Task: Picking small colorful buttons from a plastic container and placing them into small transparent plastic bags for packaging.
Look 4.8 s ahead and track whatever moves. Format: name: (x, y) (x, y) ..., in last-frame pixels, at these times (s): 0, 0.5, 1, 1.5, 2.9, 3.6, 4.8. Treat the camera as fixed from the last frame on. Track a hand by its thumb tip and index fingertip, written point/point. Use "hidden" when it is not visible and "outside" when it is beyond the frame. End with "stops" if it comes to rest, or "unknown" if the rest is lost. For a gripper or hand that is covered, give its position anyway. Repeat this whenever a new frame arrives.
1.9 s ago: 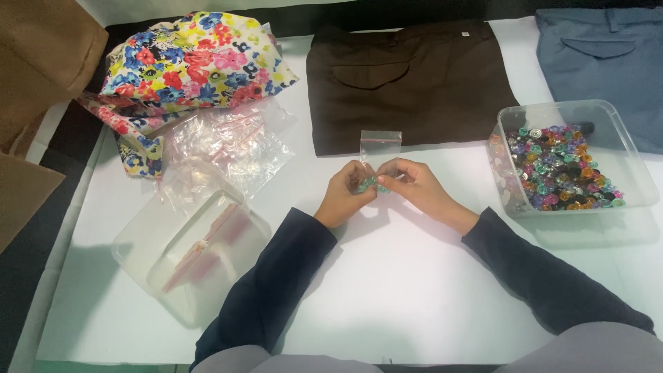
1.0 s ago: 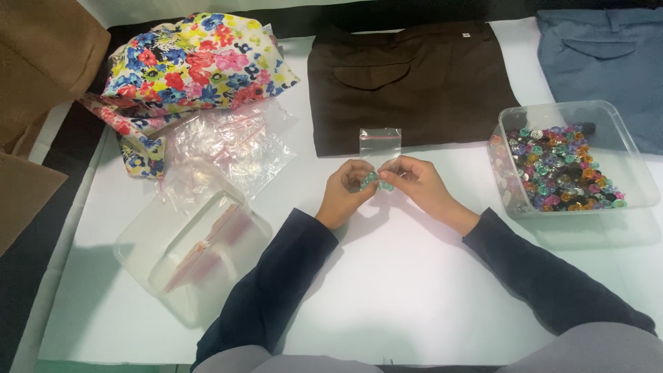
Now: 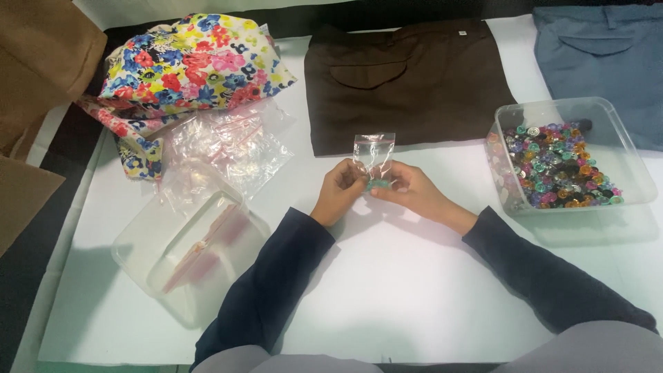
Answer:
small clear zip bag of green buttons: (375, 163) (375, 162) (370, 164) (370, 167) (378, 165) (373, 169) (377, 198)
right hand: (370, 193)/(368, 177) (374, 190)/(371, 174) (372, 186)/(369, 178) (374, 176)/(369, 178) (389, 165)/(377, 166) (386, 170)/(375, 169) (386, 178)/(383, 186)

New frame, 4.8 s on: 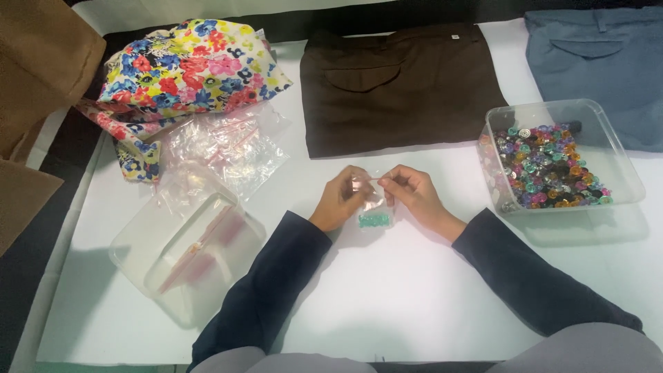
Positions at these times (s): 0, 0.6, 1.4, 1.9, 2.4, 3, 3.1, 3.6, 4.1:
left hand: (369, 189)/(371, 178) (365, 179)/(364, 181) (370, 184)/(370, 183) (372, 185)/(370, 184) (364, 178)/(361, 177) (358, 174)/(356, 179) (360, 176)/(358, 180) (372, 186)/(370, 181) (372, 184)/(370, 185)
right hand: (383, 181)/(380, 188) (391, 174)/(392, 181) (376, 186)/(375, 181) (376, 187)/(375, 183) (383, 178)/(382, 181) (392, 177)/(389, 181) (384, 180)/(385, 181) (377, 188)/(375, 185) (377, 188)/(376, 186)

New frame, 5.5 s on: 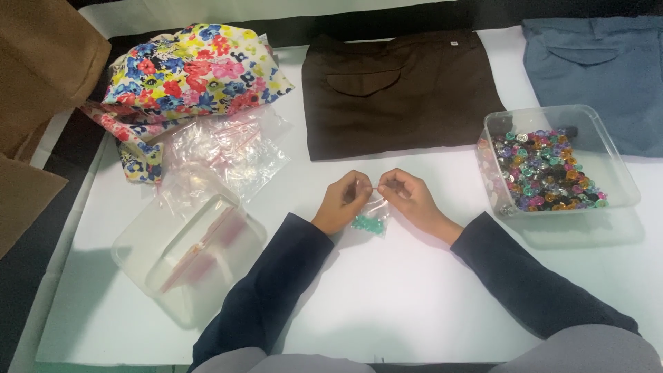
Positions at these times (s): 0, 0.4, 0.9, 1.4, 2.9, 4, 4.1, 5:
small clear zip bag of green buttons: (371, 210) (372, 210) (372, 202) (370, 200) (380, 173) (221, 187) (211, 186) (242, 211)
left hand: (372, 186)/(370, 187) (375, 190)/(370, 188) (358, 177)/(356, 181) (355, 176)/(353, 180) (367, 182)/(366, 183) (204, 188)/(194, 183) (192, 188)/(180, 183) (228, 216)/(219, 210)
right hand: (380, 187)/(378, 187) (380, 189)/(377, 187) (388, 182)/(386, 182) (390, 180)/(387, 181) (379, 192)/(377, 179) (206, 205)/(189, 190) (189, 206)/(176, 190) (233, 203)/(222, 195)

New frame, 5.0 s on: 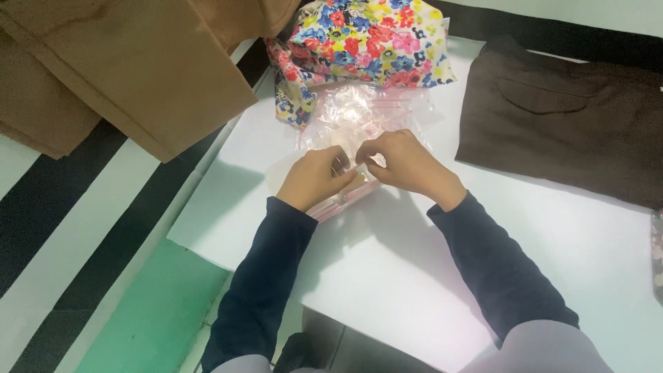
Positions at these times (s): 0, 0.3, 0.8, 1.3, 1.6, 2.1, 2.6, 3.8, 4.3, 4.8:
left hand: (356, 175)/(346, 167) (355, 179)/(345, 175) (360, 169)/(352, 160) (424, 199)/(425, 187) (459, 203)/(459, 195) (627, 207)/(652, 196) outside outside outside outside
right hand: (367, 165)/(356, 154) (367, 169)/(356, 159) (369, 153)/(365, 127) (429, 196)/(427, 178) (473, 214)/(476, 192) (615, 271)/(635, 260) outside outside outside outside

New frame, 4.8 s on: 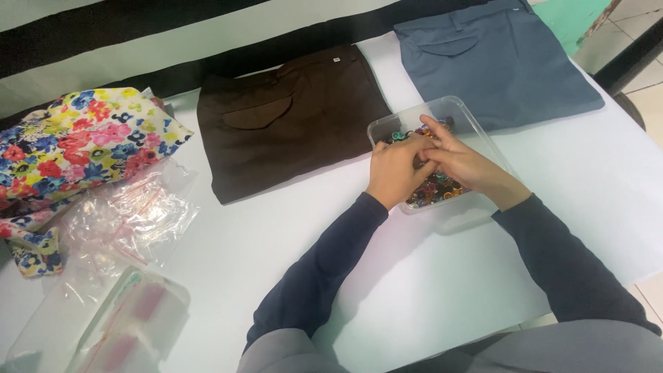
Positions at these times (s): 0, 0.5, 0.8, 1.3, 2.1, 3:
small green button: hidden hidden hidden hidden (392, 156) (330, 201)
left hand: (436, 163)/(432, 150) (433, 175)/(423, 160) (425, 172)/(422, 165) (419, 168)/(418, 157) (391, 158)/(387, 146) (328, 206)/(323, 202)
right hand: (428, 153)/(420, 117) (443, 171)/(435, 146) (446, 175)/(439, 165) (446, 168)/(444, 168) (401, 161)/(400, 158) (333, 196)/(331, 196)

